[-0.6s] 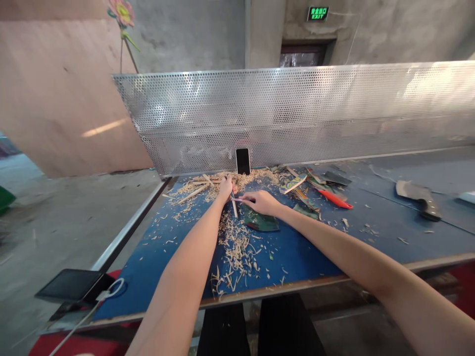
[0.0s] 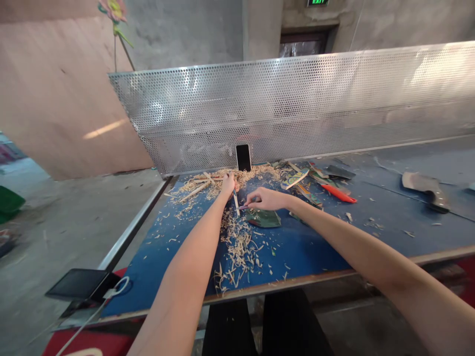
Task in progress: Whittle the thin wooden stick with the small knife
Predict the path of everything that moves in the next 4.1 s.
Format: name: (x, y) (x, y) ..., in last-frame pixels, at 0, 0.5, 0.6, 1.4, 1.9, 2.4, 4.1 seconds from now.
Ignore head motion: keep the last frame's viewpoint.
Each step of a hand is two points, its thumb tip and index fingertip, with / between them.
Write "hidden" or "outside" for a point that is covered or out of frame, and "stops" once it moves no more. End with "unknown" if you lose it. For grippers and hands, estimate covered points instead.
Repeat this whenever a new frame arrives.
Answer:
small knife: (246, 206) (244, 195) (244, 196) (243, 197) (246, 204) (243, 197) (249, 206)
right hand: (247, 207)/(247, 211) (245, 198)/(242, 198) (245, 199)/(242, 200) (245, 200)/(242, 200) (246, 212)/(245, 213) (244, 199)/(240, 199) (251, 215)/(252, 217)

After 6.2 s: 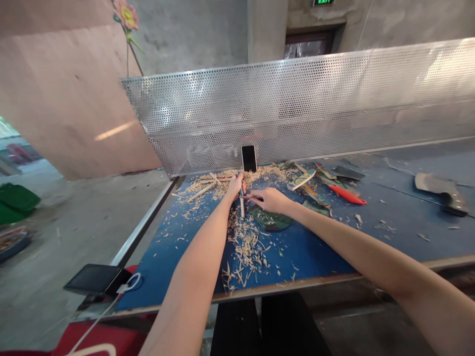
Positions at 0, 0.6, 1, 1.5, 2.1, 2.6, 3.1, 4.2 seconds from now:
right hand: (252, 199)/(248, 200) (251, 207)/(249, 209) (251, 198)/(246, 197) (248, 208)/(248, 211) (250, 206)/(248, 208) (253, 202)/(250, 203) (253, 201)/(249, 202) (250, 200)/(247, 200)

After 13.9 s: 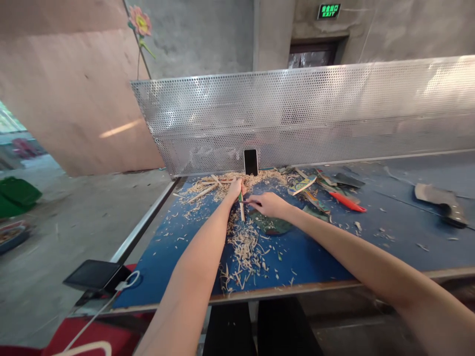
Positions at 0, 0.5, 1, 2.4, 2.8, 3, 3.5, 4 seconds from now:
small knife: (249, 202) (252, 221) (253, 201) (251, 204) (255, 206) (253, 199) (252, 203) (251, 204)
right hand: (251, 205)/(248, 206) (253, 222)/(253, 225) (254, 204)/(249, 204) (255, 206)/(248, 206) (256, 208)/(252, 212) (256, 201)/(250, 202) (254, 206)/(252, 208) (253, 208)/(250, 210)

